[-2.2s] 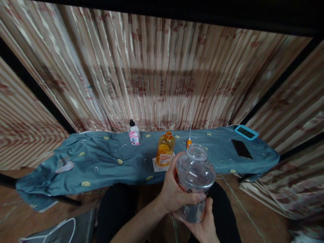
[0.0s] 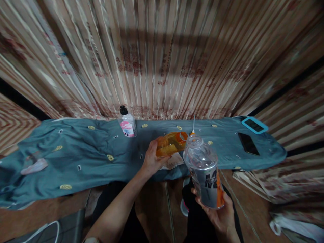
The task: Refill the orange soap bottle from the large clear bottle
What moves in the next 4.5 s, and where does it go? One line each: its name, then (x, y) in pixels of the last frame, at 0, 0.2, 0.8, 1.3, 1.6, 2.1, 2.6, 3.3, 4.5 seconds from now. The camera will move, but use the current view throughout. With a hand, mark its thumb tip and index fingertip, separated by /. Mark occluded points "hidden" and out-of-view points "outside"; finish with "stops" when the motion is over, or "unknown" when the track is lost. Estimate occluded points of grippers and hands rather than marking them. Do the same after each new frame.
large clear bottle with silver and orange label: (204, 173) (204, 173) (216, 182) (213, 180) (213, 179) (214, 177) (217, 179) (221, 180) (222, 180)
right hand: (222, 190)/(205, 180) (223, 190)/(206, 180) (242, 201)/(225, 191) (238, 202)/(223, 192) (243, 209)/(229, 193) (239, 212)/(230, 199) (242, 214)/(232, 196) (244, 215)/(231, 192) (248, 213)/(237, 189)

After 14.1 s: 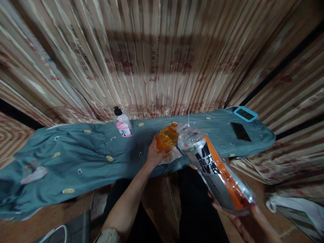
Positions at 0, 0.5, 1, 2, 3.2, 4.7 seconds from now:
right hand: (246, 197)/(229, 186) (238, 198)/(225, 186) (234, 200)/(226, 183) (239, 201)/(226, 184) (236, 202)/(224, 186) (236, 202)/(226, 187)

